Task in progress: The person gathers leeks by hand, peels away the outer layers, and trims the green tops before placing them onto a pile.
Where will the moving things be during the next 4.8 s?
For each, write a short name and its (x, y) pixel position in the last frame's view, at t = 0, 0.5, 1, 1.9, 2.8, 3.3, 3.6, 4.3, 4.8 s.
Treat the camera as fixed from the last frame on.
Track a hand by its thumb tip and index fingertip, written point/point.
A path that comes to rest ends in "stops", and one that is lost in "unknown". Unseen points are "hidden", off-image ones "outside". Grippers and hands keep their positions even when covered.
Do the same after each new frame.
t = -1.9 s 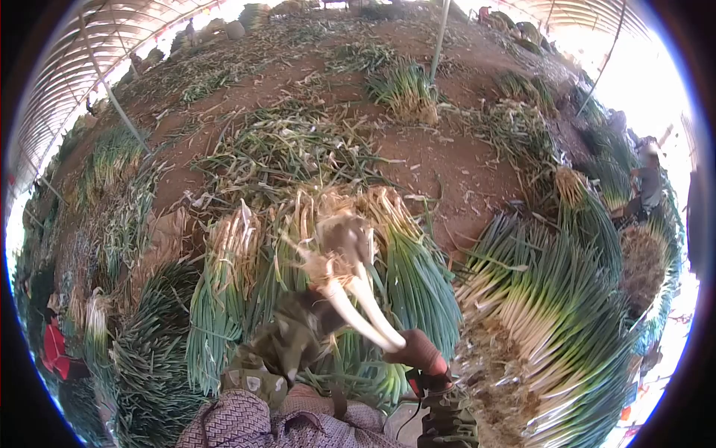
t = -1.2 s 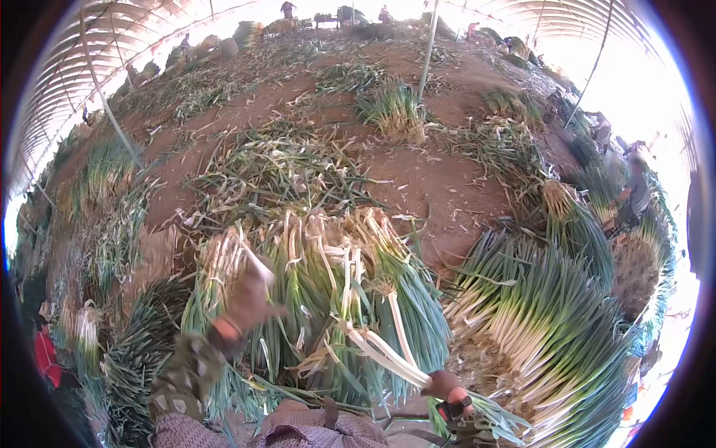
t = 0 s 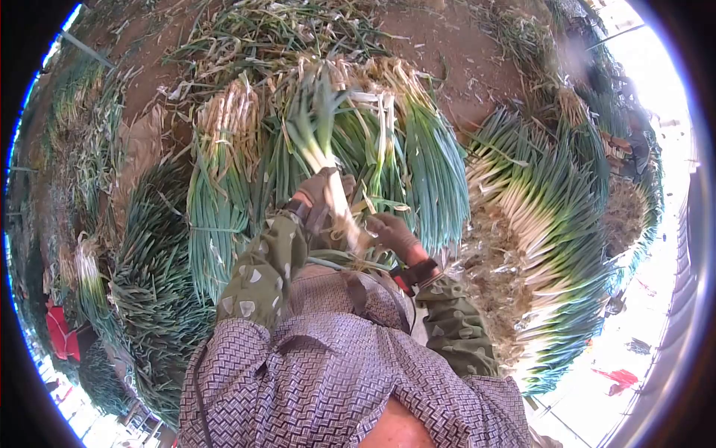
bunch of leeks: (322, 162) (327, 181) (340, 195) (536, 183) hidden hidden hidden hidden hidden
bunch of leeks: (386, 151) (386, 151) (386, 151) (386, 151) (386, 151) (386, 151) (385, 154) (367, 126) (355, 150)
left hand: (335, 170)/(346, 177) (336, 189)/(347, 194) (352, 211)/(361, 217) (543, 165)/(545, 168) (370, 230)/(367, 234) (335, 222)/(333, 224) (324, 205)/(324, 208) (344, 201)/(345, 204) (331, 120)/(334, 124)
right hand: (372, 214)/(372, 215) (347, 221)/(345, 223) (349, 228)/(348, 222) (514, 257)/(535, 241) (438, 229)/(438, 230) (390, 169)/(392, 171) (379, 165)/(387, 165) (363, 135)/(371, 129) (362, 172)/(365, 168)

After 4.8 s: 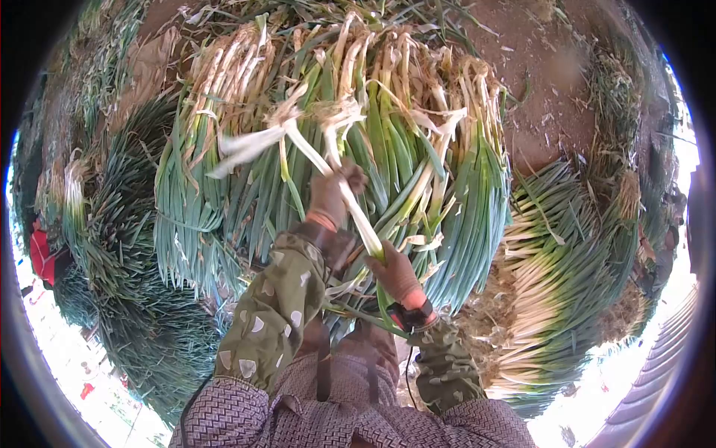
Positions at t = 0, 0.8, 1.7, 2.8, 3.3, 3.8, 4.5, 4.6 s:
bunch of leeks: (369, 237) (489, 296) (462, 275) (403, 265) (406, 284) (414, 254) (330, 244) (244, 237)
left hand: (351, 161)/(354, 166) (268, 100)/(260, 87) (353, 233)/(346, 226) (381, 220)/(379, 192) (168, 19)/(166, 1) (426, 244)/(429, 225) (302, 125)/(321, 100) (100, 60)/(162, 6)
right hand: (369, 258)/(378, 249) (471, 307)/(468, 309) (443, 289)/(442, 288) (397, 277)/(384, 266) (400, 301)/(392, 291) (406, 276)/(393, 269) (416, 257)/(422, 239) (468, 249)/(482, 225)

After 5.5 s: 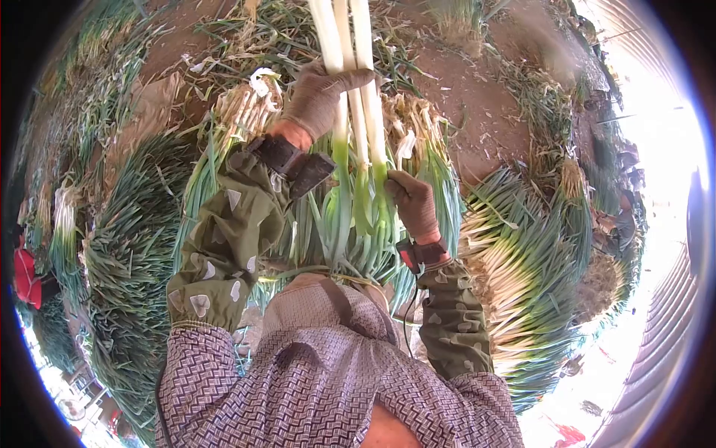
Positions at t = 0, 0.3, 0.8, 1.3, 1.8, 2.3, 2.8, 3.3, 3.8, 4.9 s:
bunch of leeks: (358, 140) (375, 134) (440, 167) (483, 178) (437, 170) (368, 187) (363, 287) (557, 276) (533, 369) hidden
left hand: (371, 76)/(373, 68) (401, 90)/(402, 81) (402, 192)/(414, 159) (305, 180)/(303, 161) (438, 209)/(435, 171) (361, 195)/(375, 171) (337, 291)/(353, 271) (571, 284)/(587, 287) (430, 290)/(442, 273) (372, 266)/(369, 259)
right hand: (385, 184)/(386, 174) (375, 185)/(394, 148) (421, 168)/(427, 155) (467, 171)/(469, 168) (444, 162)/(451, 155) (445, 253)/(481, 209) (408, 302)/(412, 289) (542, 326)/(552, 323) (506, 364)/(510, 373) (407, 201)/(411, 196)

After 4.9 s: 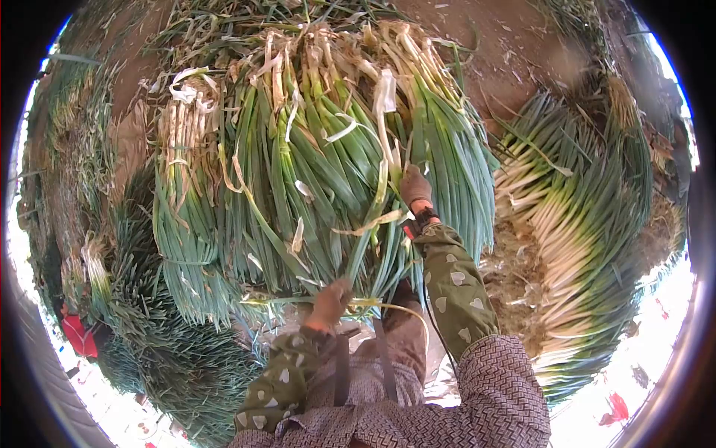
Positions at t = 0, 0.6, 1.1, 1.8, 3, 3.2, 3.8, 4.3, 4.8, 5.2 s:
single leek: (395, 177) (354, 150) (285, 292) (189, 263) (438, 292) (484, 314) (360, 293) (307, 342) (629, 359) hidden
left hand: (351, 294)/(349, 283) (308, 279)/(292, 253) (239, 329)/(237, 320) (193, 334)/(208, 338) (243, 399)/(249, 384) (165, 316)/(165, 308) (240, 301)/(266, 276) (217, 297)/(234, 279) (244, 319)/(254, 316) (243, 312)/(250, 312)
right hand: (400, 180)/(407, 169) (341, 170)/(352, 162) (286, 295)/(279, 281) (285, 293)/(296, 285) (509, 244)/(481, 252) (540, 267)/(520, 273) (356, 336)/(367, 325) (366, 381)/(380, 367) (593, 384)/(597, 395) (381, 330)/(390, 319)

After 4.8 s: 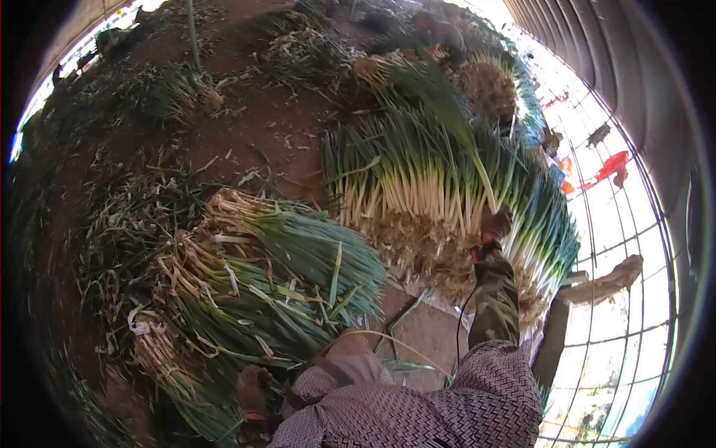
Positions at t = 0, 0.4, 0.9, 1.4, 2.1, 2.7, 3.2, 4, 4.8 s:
knife with wooden handle: hidden hidden hidden hidden (293, 402) (263, 416) (234, 359) (227, 315) (238, 329)
left hand: (249, 369)/(255, 368) (256, 382)/(261, 382) (290, 434)/(285, 433) (272, 407)/(273, 408) (304, 409)/(304, 414) (270, 409)/(272, 410) (233, 363)/(235, 361) (212, 335)/(205, 339) (270, 369)/(267, 375)
right hand: (483, 207)/(500, 203) (338, 339)/(339, 331) (348, 331)/(347, 325) (340, 355)/(340, 348) (320, 389)/(322, 381) (319, 374)/(297, 354) (258, 365)/(240, 352) (235, 322)/(234, 317) (254, 339)/(249, 331)

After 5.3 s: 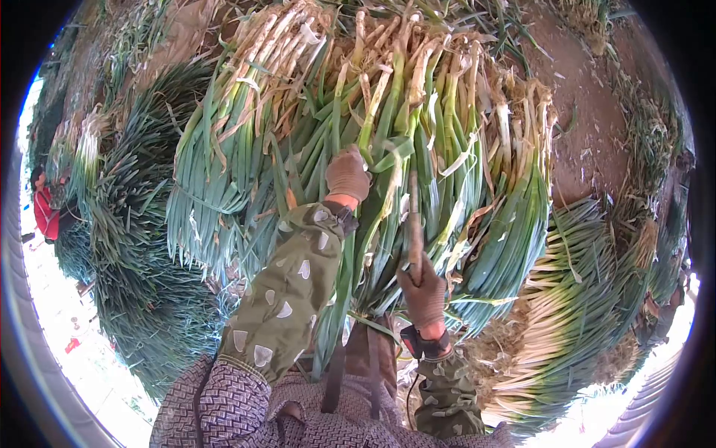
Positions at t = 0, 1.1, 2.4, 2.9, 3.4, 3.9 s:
knife with wooden handle: (415, 226) (404, 308) (421, 235) (423, 188) (424, 255) (431, 176)
thin leek with loose leaves: (362, 146) (396, 244) (399, 237) (400, 234) (387, 243) (389, 253)
left hand: (368, 176)/(355, 157) (398, 268)/(389, 252) (402, 261)/(396, 249) (403, 252)/(396, 243) (387, 265)/(374, 254) (386, 270)/(378, 252)
right hand: (400, 273)/(413, 253) (394, 348)/(406, 327) (415, 257)/(426, 244) (414, 213)/(426, 204) (420, 291)/(429, 275) (425, 204)/(434, 200)

